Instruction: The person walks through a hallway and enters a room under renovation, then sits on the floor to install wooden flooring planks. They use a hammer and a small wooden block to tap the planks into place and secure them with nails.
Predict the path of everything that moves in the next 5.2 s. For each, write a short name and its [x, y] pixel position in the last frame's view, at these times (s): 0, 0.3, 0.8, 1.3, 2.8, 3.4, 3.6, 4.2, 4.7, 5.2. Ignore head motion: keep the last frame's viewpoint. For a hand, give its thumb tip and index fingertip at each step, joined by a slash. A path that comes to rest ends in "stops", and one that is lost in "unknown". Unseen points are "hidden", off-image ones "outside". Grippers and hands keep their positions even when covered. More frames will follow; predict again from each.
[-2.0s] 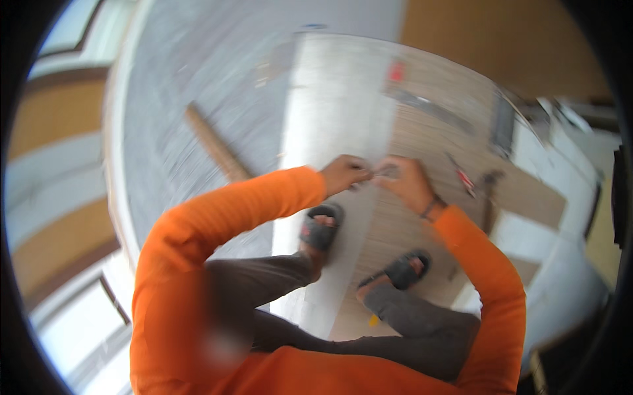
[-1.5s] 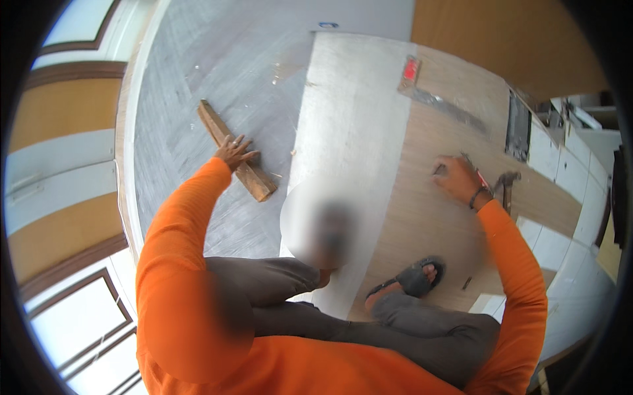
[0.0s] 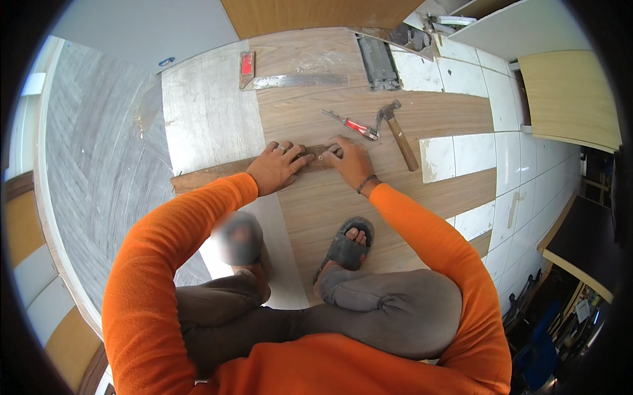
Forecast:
long wooden block: [252, 169] [262, 168] [262, 165] [272, 164] [259, 167] [262, 168] stops
claw hammer with wooden handle: [398, 133] [399, 133] [402, 137] [383, 182] [359, 189] [363, 189] [366, 187] [364, 189] stops
left hand: [293, 179]/[312, 155] [296, 182]/[319, 161] [300, 176]/[322, 159] [304, 181]/[327, 164] [294, 178]/[313, 152] [307, 173]/[318, 152] [323, 164]/[334, 157] [318, 156]/[328, 152] [323, 153]/[333, 149] [317, 166]/[330, 151]
right hand: [327, 154]/[329, 147] [396, 149]/[411, 137] [403, 153]/[413, 149] [376, 202]/[378, 200] [354, 208]/[363, 196] [357, 204]/[364, 198] [359, 203]/[366, 197] [356, 206]/[360, 203] stops

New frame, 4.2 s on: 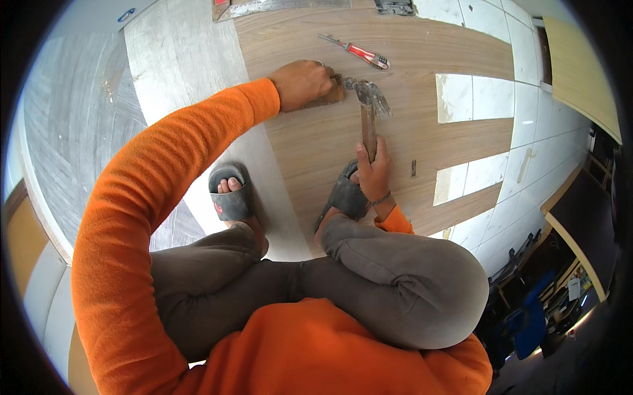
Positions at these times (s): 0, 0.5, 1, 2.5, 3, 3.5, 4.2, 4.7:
long wooden block: [247, 105] [248, 102] [247, 103] [226, 136] [211, 139] [212, 140] [212, 137] [218, 138]
claw hammer with wooden handle: [369, 126] [368, 128] [367, 130] [373, 133] [357, 136] [351, 135] [352, 136] [346, 138]
small metal screw: hidden hidden [324, 94] [290, 126] hidden hidden hidden hidden
left hand: [311, 88]/[324, 83] [317, 84]/[329, 78] [310, 99]/[325, 81] [254, 147]/[285, 115] [273, 130]/[280, 114] [272, 126]/[280, 115] [260, 129]/[269, 123] [257, 122]/[271, 115]
right hand: [358, 146]/[363, 141] [358, 146]/[362, 141] [357, 148]/[362, 143] [363, 150]/[369, 142] [349, 153]/[355, 145] [344, 153]/[351, 146] [344, 153]/[353, 145] [339, 154]/[349, 143]

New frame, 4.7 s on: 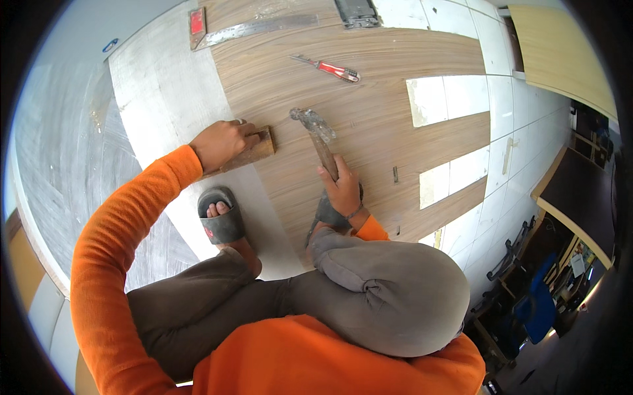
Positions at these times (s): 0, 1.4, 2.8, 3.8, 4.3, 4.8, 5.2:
claw hammer with wooden handle: [324, 152] [399, 116] [426, 135] [421, 124] [424, 120] [422, 117] [428, 117]
left hand: [238, 146]/[250, 138] [335, 148]/[340, 126] [315, 160]/[323, 151] [306, 162]/[312, 153] [301, 165]/[307, 156] stops
right hand: [319, 169]/[328, 157] [372, 131]/[385, 129] [420, 141]/[429, 138] [415, 132]/[423, 129] [420, 129]/[430, 121] stops

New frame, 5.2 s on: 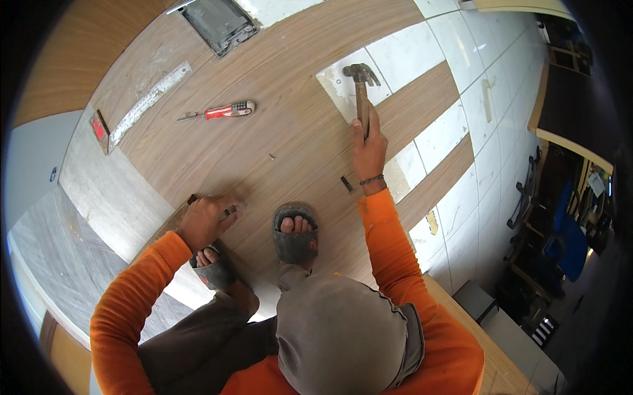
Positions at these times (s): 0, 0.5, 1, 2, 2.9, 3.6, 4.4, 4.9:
claw hammer with wooden handle: [362, 106] [356, 109] [354, 114] [354, 137] [316, 164] stops
right hand: [357, 120]/[369, 105] [353, 125]/[365, 108] [351, 127]/[364, 111] [348, 150]/[361, 132] [336, 105]/[341, 99] [339, 99]/[340, 97] [340, 110]/[345, 100] [345, 111]/[344, 105]

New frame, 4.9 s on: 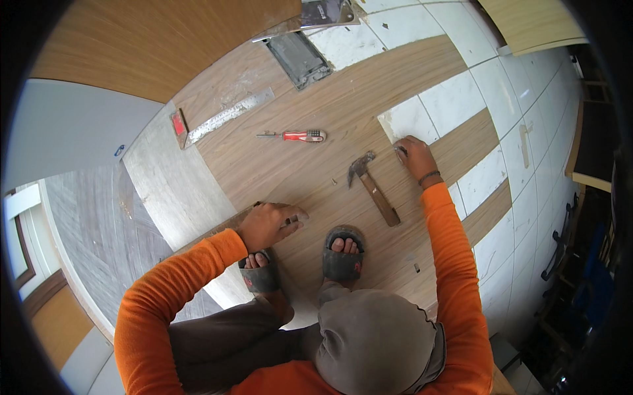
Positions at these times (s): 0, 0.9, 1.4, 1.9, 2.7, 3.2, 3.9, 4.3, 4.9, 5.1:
claw hammer with wooden handle: [373, 190] [373, 190] [373, 190] [373, 190] [373, 190] [373, 190] [376, 188] [419, 193] [414, 165] [411, 165]
tiny metal washer: hidden hidden [349, 206] [346, 217] [347, 204] [337, 221] hidden hidden [394, 135] [394, 135]
left hand: [298, 227]/[302, 217] [321, 218]/[325, 206] [333, 211]/[342, 196] [334, 222]/[341, 212] [335, 209]/[335, 203] [332, 224]/[331, 220] [370, 144]/[370, 138] [388, 138]/[383, 133] [383, 135]/[387, 120] [383, 137]/[387, 119]
right hand: [398, 151]/[397, 146] [382, 160]/[387, 156] [353, 211]/[363, 200] [351, 221]/[360, 209] [354, 213]/[359, 205] [343, 226]/[346, 215] [374, 206]/[383, 192] [404, 208]/[404, 213] [404, 180]/[418, 163] [401, 180]/[414, 160]

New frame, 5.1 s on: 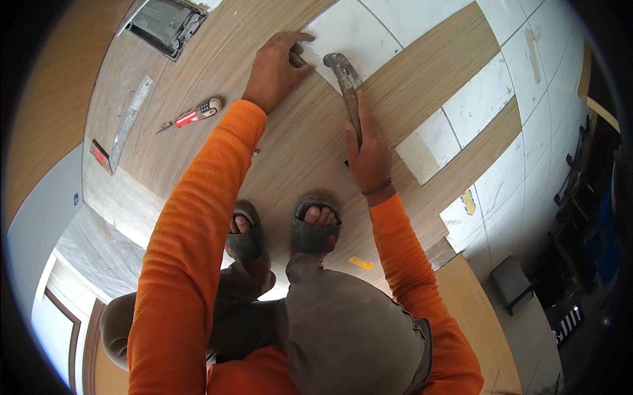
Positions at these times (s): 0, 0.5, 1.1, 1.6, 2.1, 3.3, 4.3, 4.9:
claw hammer with wooden handle: [352, 106] [357, 97] [349, 93] [366, 101] [343, 93] [369, 91] [412, 96] [420, 94]
left hand: [311, 66]/[311, 40] [318, 60]/[312, 47] [309, 52]/[306, 43] [316, 60]/[312, 47] [313, 65]/[313, 43] [315, 64]/[313, 38] [332, 65]/[328, 43] [341, 54]/[344, 50]
right hand: [347, 124]/[363, 92] [353, 119]/[370, 90] [350, 121]/[364, 90] [358, 123]/[376, 97] [346, 118]/[357, 84] [367, 111]/[382, 83] [389, 108]/[394, 105] [393, 105]/[398, 103]

